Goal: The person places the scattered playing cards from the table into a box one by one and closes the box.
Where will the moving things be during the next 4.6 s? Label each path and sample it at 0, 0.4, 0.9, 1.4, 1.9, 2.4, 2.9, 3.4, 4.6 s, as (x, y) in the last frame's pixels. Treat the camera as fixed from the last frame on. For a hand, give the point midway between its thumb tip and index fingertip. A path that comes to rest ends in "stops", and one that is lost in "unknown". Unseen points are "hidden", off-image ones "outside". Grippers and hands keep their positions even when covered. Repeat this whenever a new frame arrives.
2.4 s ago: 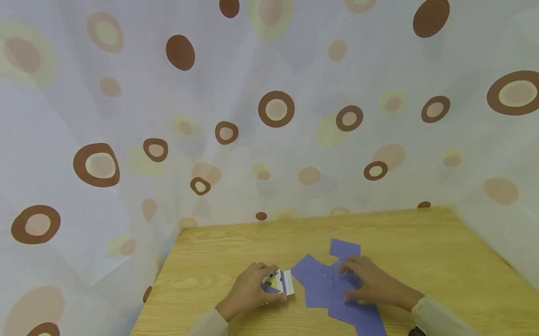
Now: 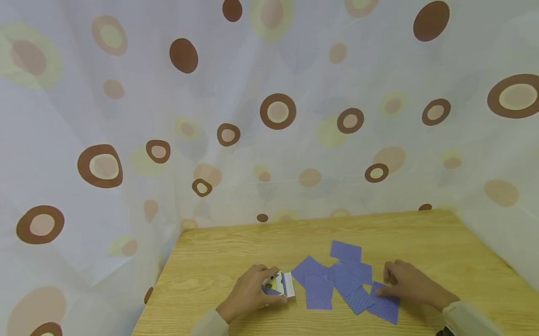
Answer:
blue-backed playing card: (385, 302) (387, 305) (386, 300) (388, 304) (387, 306) (391, 293) (392, 291) (393, 282) (372, 276)
blue-backed playing card: (355, 292) (355, 292) (355, 292) (355, 292) (356, 287) (348, 276) stops
right hand: (381, 284) (380, 286) (391, 294) (386, 299) (392, 300) (389, 286) (394, 287) (395, 277) (376, 274)

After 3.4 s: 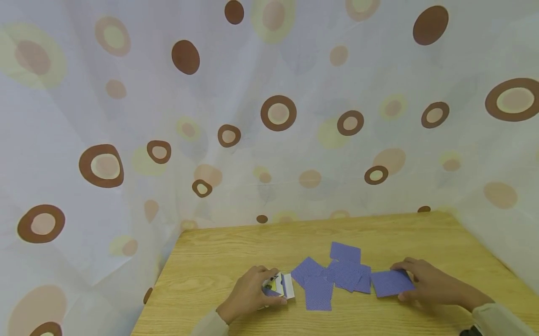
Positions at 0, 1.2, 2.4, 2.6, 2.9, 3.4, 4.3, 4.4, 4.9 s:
blue-backed playing card: (392, 283) (372, 277) (361, 276) (357, 276) (353, 274) (347, 274) (338, 274) (336, 274) (331, 275)
right hand: (394, 279) (375, 276) (365, 272) (362, 271) (357, 271) (351, 271) (342, 270) (341, 270) (335, 271)

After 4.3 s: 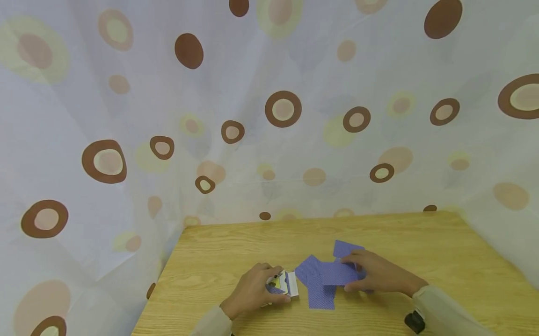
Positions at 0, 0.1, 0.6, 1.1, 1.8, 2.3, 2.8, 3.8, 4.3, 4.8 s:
blue-backed playing card: (341, 273) (340, 273) (334, 274) (327, 275) (318, 275) (312, 276) (307, 280) (300, 283) stops
right hand: (345, 269) (344, 269) (339, 270) (333, 272) (323, 271) (317, 272) (313, 275) (301, 280) (296, 279) (300, 277)

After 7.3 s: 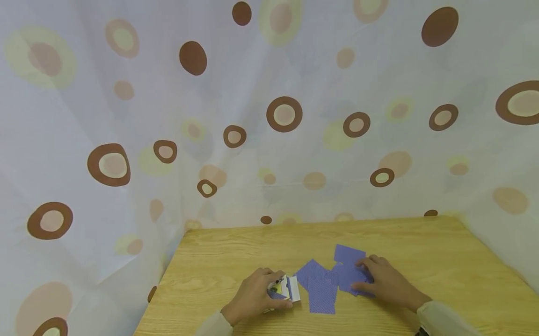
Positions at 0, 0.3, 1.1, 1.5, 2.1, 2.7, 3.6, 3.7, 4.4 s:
blue-backed playing card: (352, 279) (351, 277) (357, 274) (355, 273) (355, 278) (352, 275) (357, 273) (358, 273) (352, 267)

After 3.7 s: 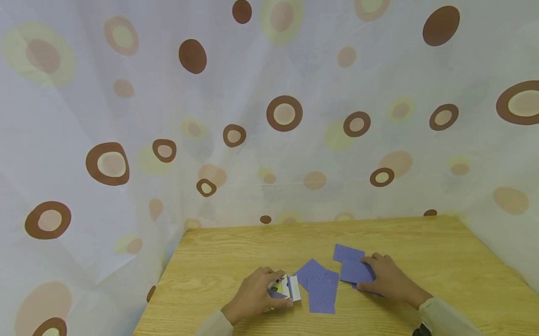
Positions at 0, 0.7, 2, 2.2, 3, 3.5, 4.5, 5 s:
blue-backed playing card: (357, 273) (352, 267) (339, 272) (338, 274) (331, 275) (326, 276) (317, 279) (312, 279)
right hand: (360, 269) (355, 263) (344, 269) (342, 270) (335, 271) (331, 273) (323, 276) (317, 276)

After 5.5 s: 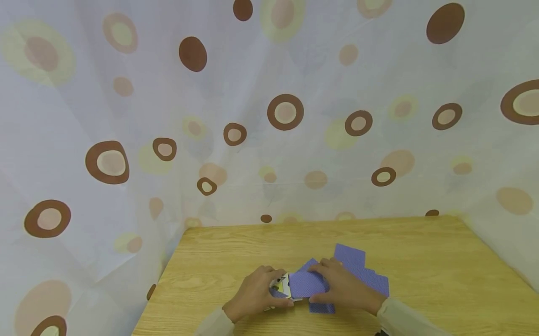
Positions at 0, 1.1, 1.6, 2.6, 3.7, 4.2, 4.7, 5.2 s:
right hand: (312, 280) (301, 284) (299, 280) (301, 283) (352, 276) (374, 278) (378, 279) (379, 272)

